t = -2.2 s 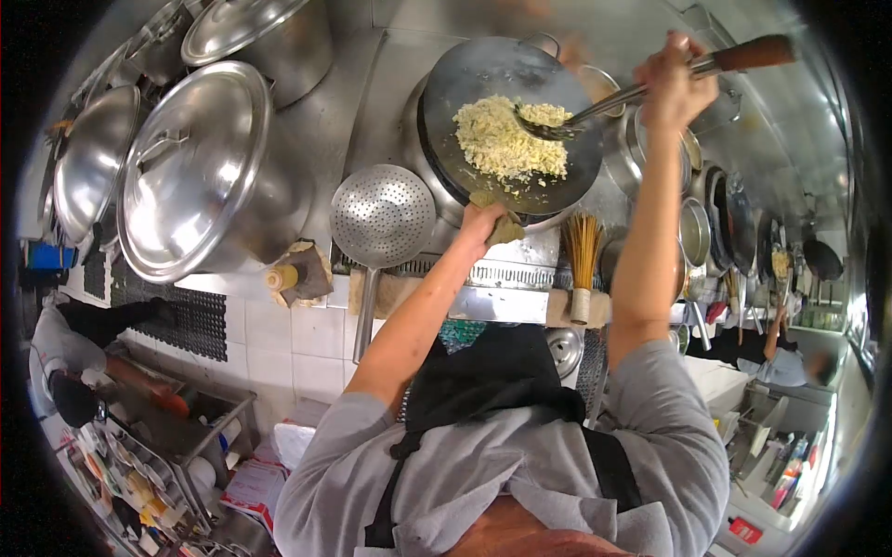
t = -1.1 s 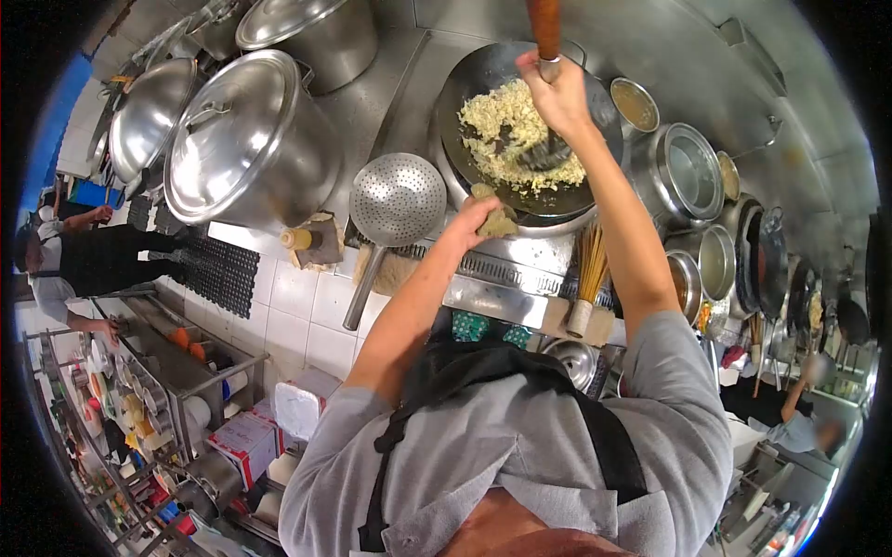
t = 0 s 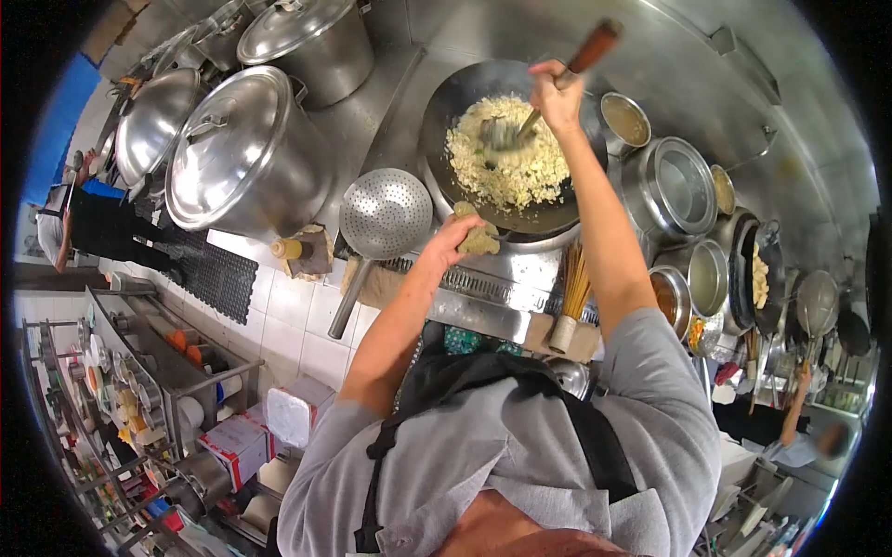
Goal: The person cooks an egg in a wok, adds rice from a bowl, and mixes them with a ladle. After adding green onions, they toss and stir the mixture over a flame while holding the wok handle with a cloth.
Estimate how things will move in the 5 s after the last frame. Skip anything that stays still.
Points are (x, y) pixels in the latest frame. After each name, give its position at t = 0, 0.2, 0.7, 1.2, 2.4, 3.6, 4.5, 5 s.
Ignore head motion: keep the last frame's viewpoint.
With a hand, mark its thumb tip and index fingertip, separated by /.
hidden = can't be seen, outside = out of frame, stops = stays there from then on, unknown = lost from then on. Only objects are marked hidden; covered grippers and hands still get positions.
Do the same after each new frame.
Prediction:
steel ladle with wooden handle: (541, 109) (574, 110) (570, 135) (545, 105) (576, 170) (542, 244) (545, 276) (555, 214)
olive green cloth: (477, 234) (476, 234) (476, 233) (477, 233) (416, 289) (472, 255) (474, 248) (419, 306)
left hand: (483, 223)/(485, 219) (483, 222)/(485, 218) (482, 220)/(484, 218) (482, 222)/(483, 221) (413, 272)/(427, 272) (474, 242)/(483, 243) (478, 238)/(485, 234) (417, 291)/(429, 290)
right hand: (534, 74)/(531, 71) (577, 54)/(573, 47) (582, 101)/(580, 96) (559, 71)/(554, 68) (569, 186)/(581, 174) (551, 301)/(560, 268) (557, 336)/(568, 297) (553, 239)/(553, 221)

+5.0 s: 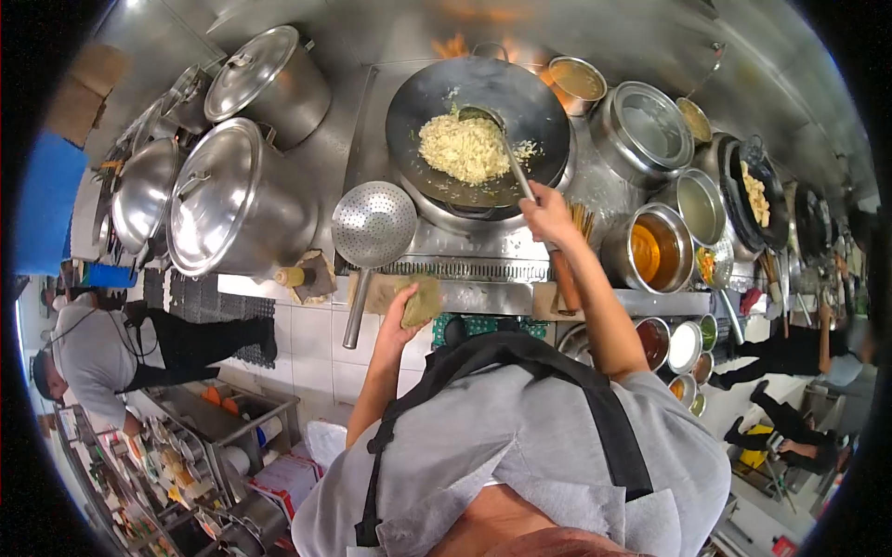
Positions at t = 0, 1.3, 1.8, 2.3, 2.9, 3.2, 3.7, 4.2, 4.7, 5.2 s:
black wok: (478, 132) (461, 168) (458, 175) (461, 158) (466, 133) (466, 134) (466, 134) (466, 134) (445, 169) (459, 163)
steel ladle with wooden handle: (521, 178) (515, 226) (514, 232) (517, 239) (527, 202) (514, 174) (502, 155) (522, 171) (519, 252) (519, 247)
olive green cloth: (420, 299) (454, 281) (447, 291) (455, 257) (444, 235) (407, 310) (394, 317) (444, 245) (448, 246) (455, 246)
left hand: (413, 285)/(427, 283) (454, 260)/(463, 251) (449, 268)/(457, 259) (456, 243)/(463, 239) (446, 216)/(449, 214) (407, 301)/(414, 293) (392, 306)/(398, 299) (432, 219)/(450, 226) (448, 229)/(453, 230) (457, 234)/(461, 231)
right hand: (525, 201)/(524, 186) (523, 263)/(530, 223) (533, 273)/(532, 227) (545, 286)/(534, 239) (541, 235)/(544, 200) (519, 183)/(520, 187) (506, 177)/(507, 177) (528, 196)/(532, 170) (549, 296)/(542, 258) (529, 282)/(534, 247)

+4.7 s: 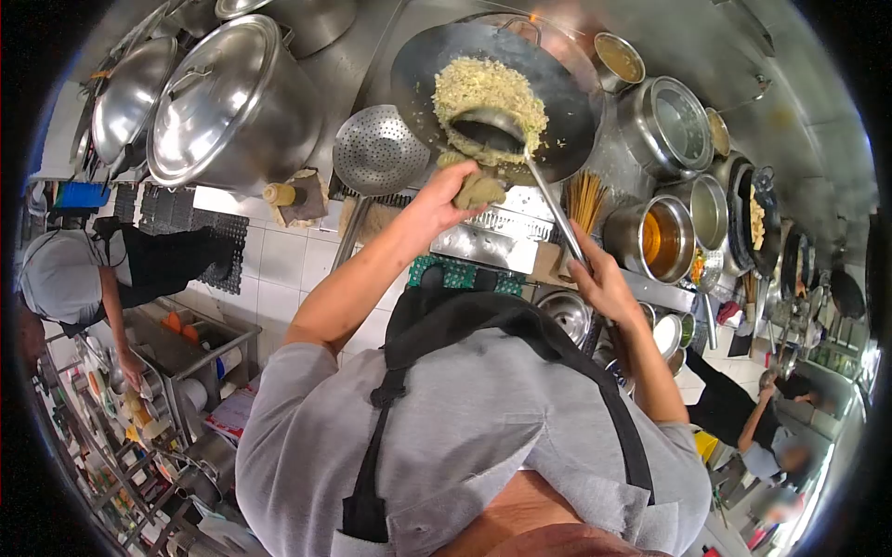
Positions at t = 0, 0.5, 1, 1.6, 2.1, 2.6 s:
black wok: (495, 104) (506, 102) (502, 103) (507, 99) (481, 125) (511, 179)
steel ladle with wooden handle: (553, 209) (552, 203) (548, 196) (540, 192) (541, 210) (552, 284)
olive green cloth: (475, 185) (479, 188) (465, 208) (431, 208) (424, 234) (418, 273)
left hand: (480, 168)/(483, 170) (484, 175)/(488, 173) (473, 189)/(477, 183) (439, 195)/(438, 175) (430, 218)/(438, 218) (430, 261)/(434, 246)
right hand: (575, 260)/(575, 220) (556, 242)/(565, 207) (543, 244)/(563, 211) (531, 195)/(529, 194) (553, 243)/(536, 227) (552, 320)/(542, 294)

